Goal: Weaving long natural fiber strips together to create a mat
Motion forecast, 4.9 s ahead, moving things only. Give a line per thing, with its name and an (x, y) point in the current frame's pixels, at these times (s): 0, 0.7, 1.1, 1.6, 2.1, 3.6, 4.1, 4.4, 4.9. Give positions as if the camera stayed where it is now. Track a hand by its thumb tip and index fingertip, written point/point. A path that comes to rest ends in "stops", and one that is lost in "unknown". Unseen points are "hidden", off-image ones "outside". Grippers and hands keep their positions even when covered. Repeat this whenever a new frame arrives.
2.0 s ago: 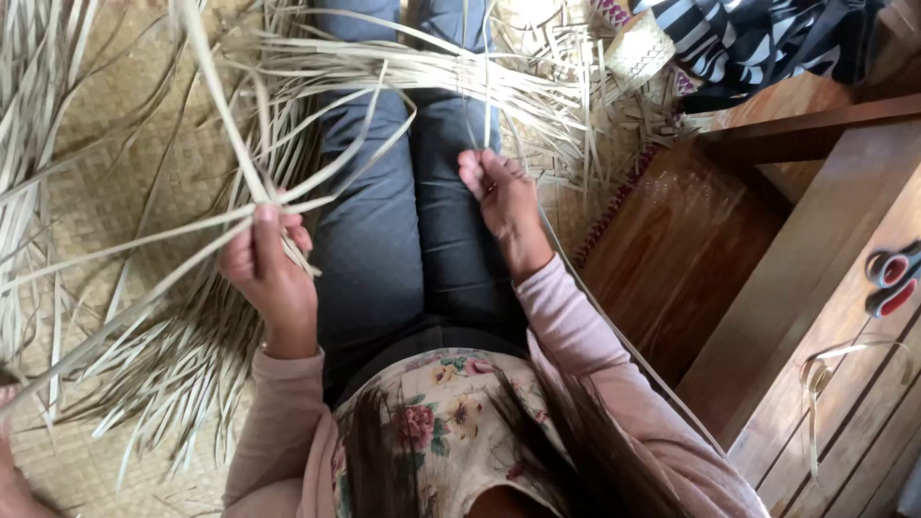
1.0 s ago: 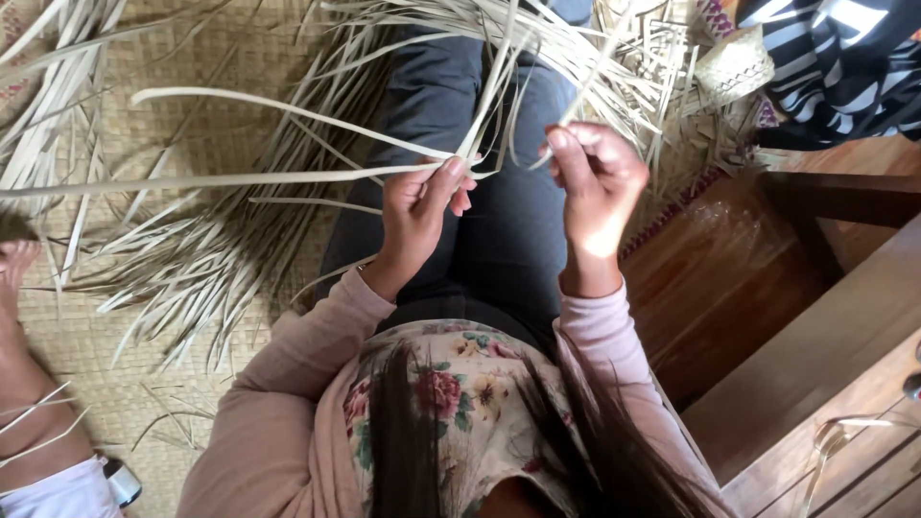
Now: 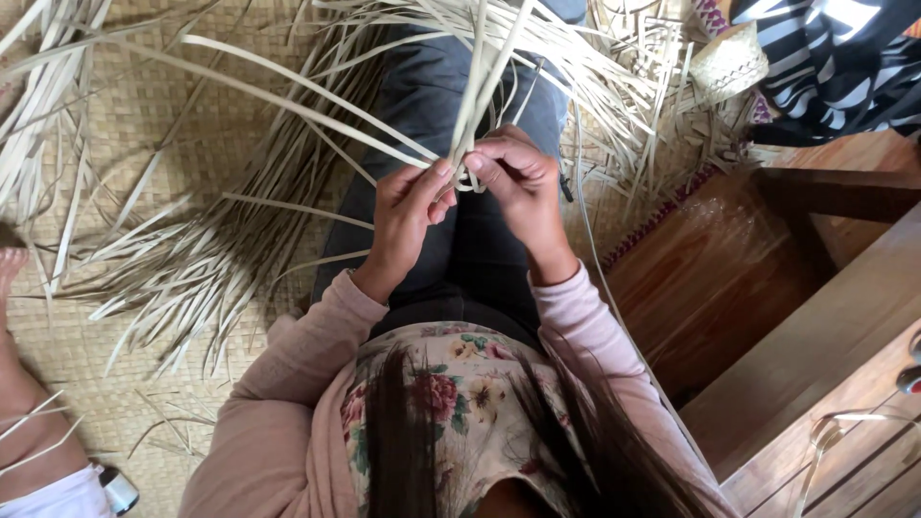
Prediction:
left hand: (443, 164)/(452, 189) (460, 176)/(464, 186) (458, 175)/(468, 180) (450, 172)/(458, 182) (452, 184)/(460, 191) (445, 188)/(454, 196) (444, 186)/(451, 189) (450, 187)/(449, 191) (453, 180)/(453, 193)
right hand: (468, 158)/(463, 158) (473, 169)/(469, 159) (472, 174)/(462, 164) (481, 169)/(486, 161) (466, 174)/(471, 172) (455, 165)/(465, 174) (444, 176)/(463, 183) (446, 177)/(462, 180) (452, 178)/(462, 179)

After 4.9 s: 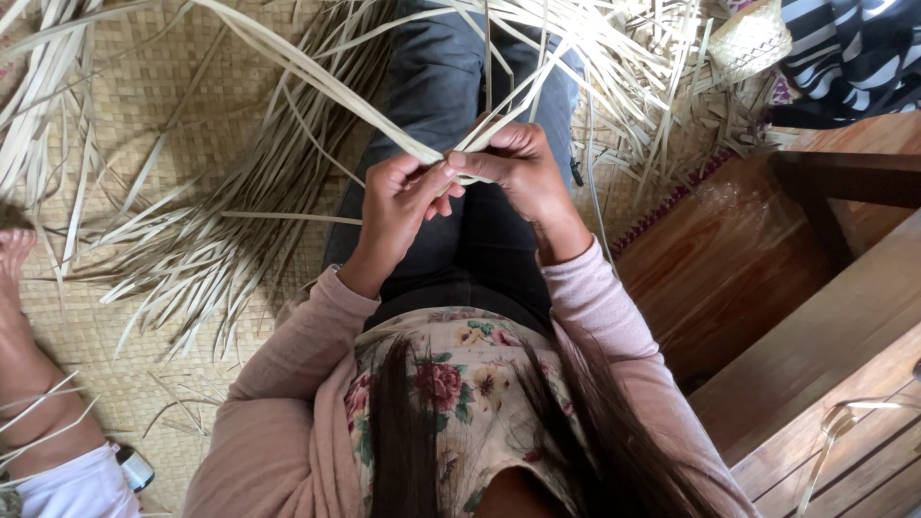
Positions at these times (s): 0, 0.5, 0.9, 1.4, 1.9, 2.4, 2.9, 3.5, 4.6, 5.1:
bunch of interwoven pale fiber strips: (445, 161) (421, 157) (415, 154) (406, 149) (375, 123) (421, 137) (418, 135) (327, 101) (154, 159) (187, 152)
left hand: (454, 165)/(454, 178) (421, 158)/(427, 169) (417, 155)/(423, 162) (415, 152)/(424, 157) (370, 122)/(383, 118) (414, 146)/(419, 137) (412, 146)/(420, 152) (325, 100)/(322, 120) (171, 175)/(151, 178) (204, 172)/(203, 161)
right hand: (453, 162)/(463, 163) (422, 168)/(431, 157) (422, 164)/(438, 145) (413, 161)/(409, 160) (402, 200)/(410, 163) (432, 124)/(425, 126) (437, 143)/(441, 137) (406, 261)/(397, 251) (527, 55)/(537, 33) (571, 155)/(580, 149)

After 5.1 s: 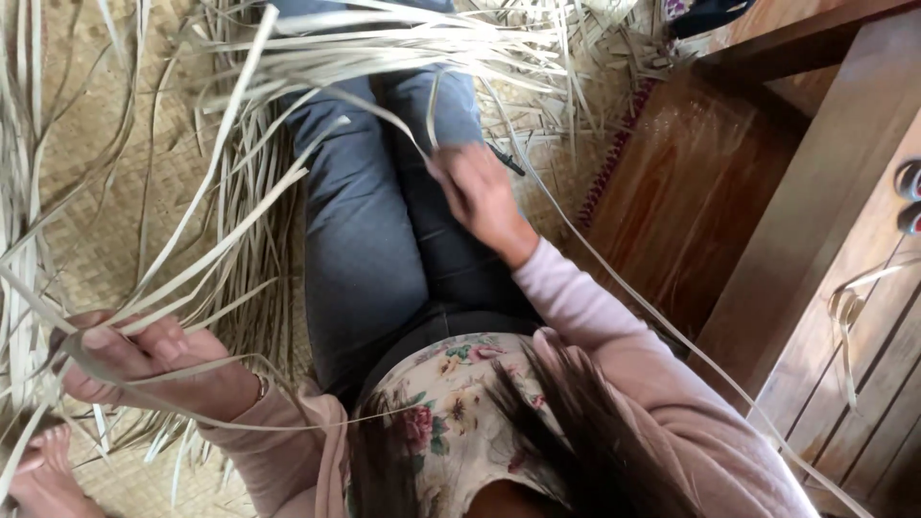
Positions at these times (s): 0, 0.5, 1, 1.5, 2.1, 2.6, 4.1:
bunch of interwoven pale fiber strips: (72, 338) outside outside outside outside outside (30, 371)
single long pale fiber strip: (432, 155) (399, 262) (361, 7) outside outside outside (291, 178)
left hand: (87, 348)/(97, 336) (18, 372)/(20, 366) outside outside/(27, 427) outside outside/(14, 394) (54, 375)/(63, 377)
right hand: (435, 170)/(436, 162) (424, 271)/(419, 268) (462, 12)/(465, 25) outside outside outside (307, 188)/(293, 183)

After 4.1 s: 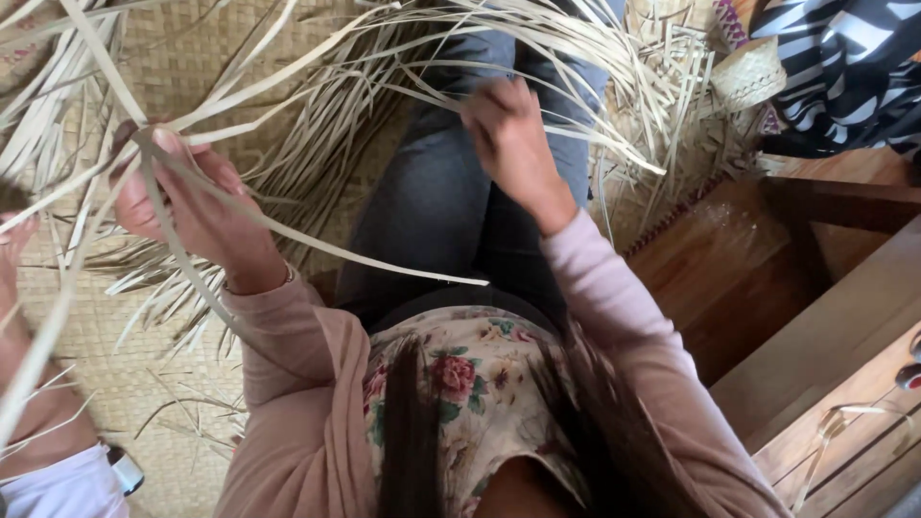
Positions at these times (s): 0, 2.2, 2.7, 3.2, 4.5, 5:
bunch of interwoven pale fiber strips: (144, 134) (150, 128) (157, 155) (158, 167) (150, 140) (222, 145)
scissors with red and black handles: (911, 374) hidden (641, 190) (504, 123) hidden outside
left hand: (166, 152)/(164, 158) (167, 132)/(181, 120) (171, 156)/(191, 167) (166, 171)/(189, 184) (183, 145)/(175, 139) (243, 136)/(231, 125)

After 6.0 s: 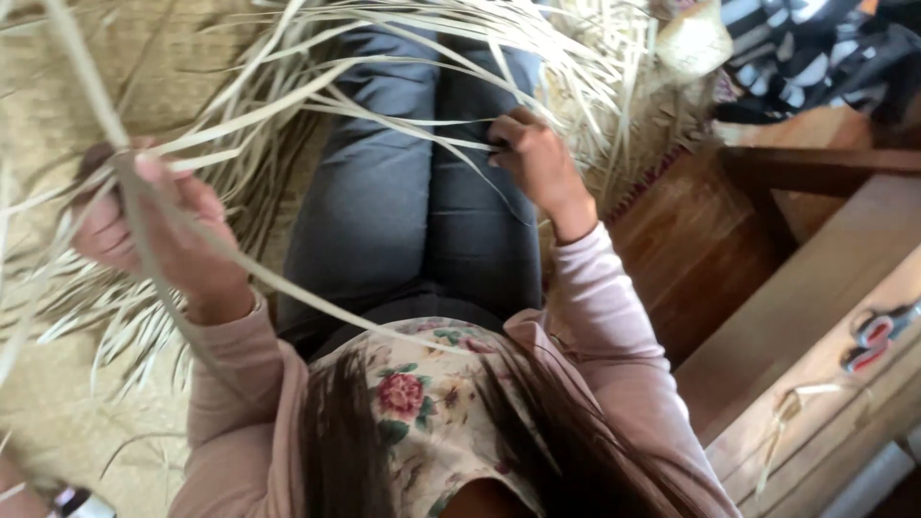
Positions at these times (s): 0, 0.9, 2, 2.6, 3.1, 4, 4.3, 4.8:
bunch of interwoven pale fiber strips: (122, 158) (120, 156) (148, 156) (280, 109) (402, 126) (413, 144) stops
single long pale fiber strip: (497, 144) (649, 10) (521, 90) (534, 56) (417, 98) (415, 128) hidden hidden
left hand: (137, 164)/(152, 165) (129, 157)/(150, 196) (160, 155)/(186, 163) (269, 108)/(308, 149) (394, 131)/(400, 113) (405, 147)/(411, 145) (417, 150)/(422, 157) (413, 150)/(416, 156)
right hand: (500, 164)/(494, 141) (721, 12)/outside (530, 111)/(523, 106) (551, 58)/(545, 61) (432, 118)/(422, 128) (406, 173)/(402, 139) (417, 148)/(424, 153) (422, 136)/(441, 139)

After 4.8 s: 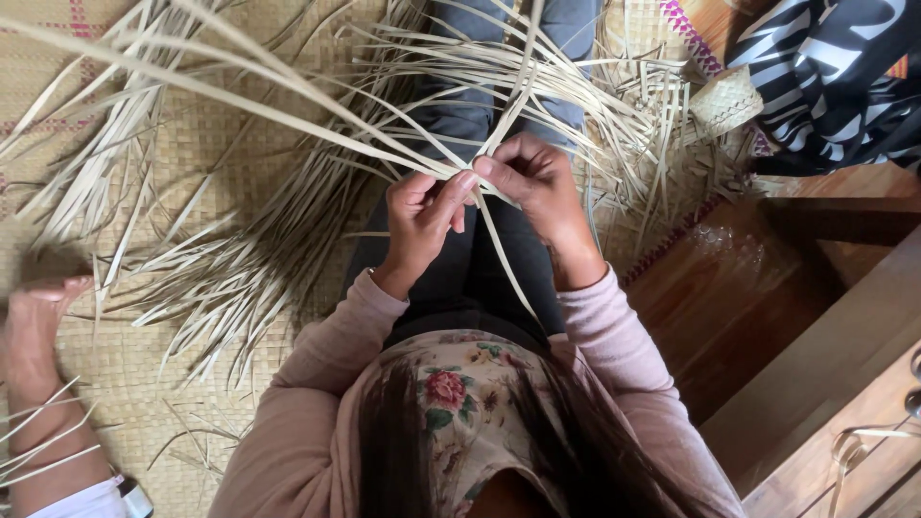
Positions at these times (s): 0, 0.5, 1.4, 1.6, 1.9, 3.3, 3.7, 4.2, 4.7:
bunch of interwoven pale fiber strips: (473, 173) (475, 176) (471, 178) (469, 179) (473, 186) (458, 186) (459, 196) (448, 189) (447, 181)
left hand: (469, 175)/(471, 181) (473, 175)/(474, 192) (473, 180)/(468, 201) (469, 181)/(466, 198) (477, 186)/(466, 212) (462, 194)/(452, 215) (455, 205)/(456, 217) (453, 192)/(450, 204) (453, 184)/(450, 195)
right hand: (478, 164)/(494, 168) (482, 160)/(483, 157) (482, 176)/(483, 162) (481, 163)/(484, 151) (474, 148)/(488, 151) (458, 172)/(460, 167) (457, 197)/(450, 167) (463, 166)/(518, 125) (458, 170)/(486, 155)

